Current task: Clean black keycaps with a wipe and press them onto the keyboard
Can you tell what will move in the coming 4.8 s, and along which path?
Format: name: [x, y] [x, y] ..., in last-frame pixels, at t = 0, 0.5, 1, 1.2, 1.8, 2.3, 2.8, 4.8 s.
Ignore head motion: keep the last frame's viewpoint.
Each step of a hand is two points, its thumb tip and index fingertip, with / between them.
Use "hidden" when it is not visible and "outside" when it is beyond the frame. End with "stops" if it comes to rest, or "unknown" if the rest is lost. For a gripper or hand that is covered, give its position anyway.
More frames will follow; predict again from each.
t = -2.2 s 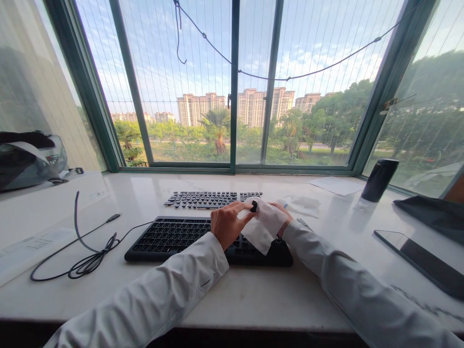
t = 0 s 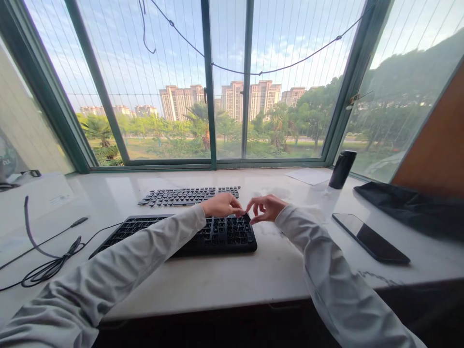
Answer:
left hand: [246, 214]/[240, 218] [251, 220]/[244, 221] [250, 224]/[245, 223] stops
right hand: [250, 225]/[246, 212] [249, 230]/[249, 221] [248, 231]/[248, 223] [249, 231]/[247, 222] [249, 231]/[249, 224] [249, 231]/[249, 223] [245, 226]/[250, 224] [249, 226]/[252, 216]

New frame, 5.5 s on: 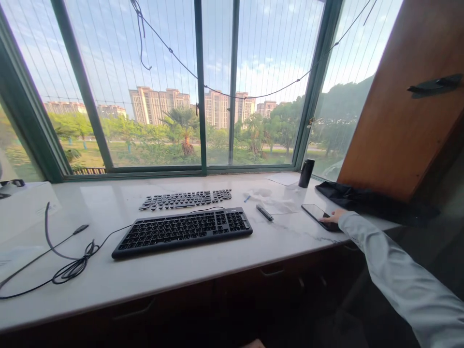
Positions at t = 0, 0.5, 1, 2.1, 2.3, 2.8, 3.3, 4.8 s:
black smartphone: [320, 217] [331, 217] [402, 328] outside outside outside outside outside
right hand: [319, 217]/[328, 215] [330, 215]/[331, 217] [409, 347]/[392, 314] outside outside outside outside outside

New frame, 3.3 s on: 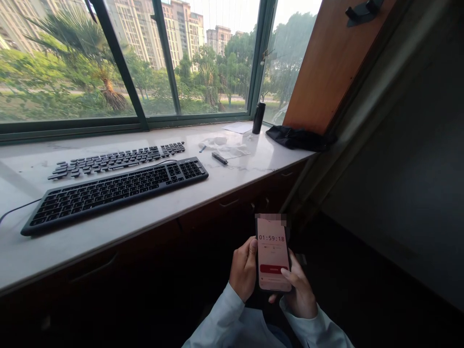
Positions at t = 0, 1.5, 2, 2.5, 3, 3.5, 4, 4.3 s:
black smartphone: [273, 252] [271, 252] [271, 252] [266, 252] [266, 253] [265, 252] [263, 249] [261, 246]
left hand: [257, 240]/[271, 246] [254, 239]/[268, 244] [254, 239]/[267, 243] [251, 239]/[264, 241] [250, 240]/[261, 238] [251, 240]/[261, 236] [247, 236]/[259, 236] [246, 230]/[259, 232]
right hand: [283, 268]/[281, 244] [279, 269]/[278, 243] [277, 270]/[278, 243] [287, 249]/[269, 241] [277, 245]/[261, 242] [279, 245]/[259, 246] [276, 240]/[261, 237] [276, 244]/[265, 232]

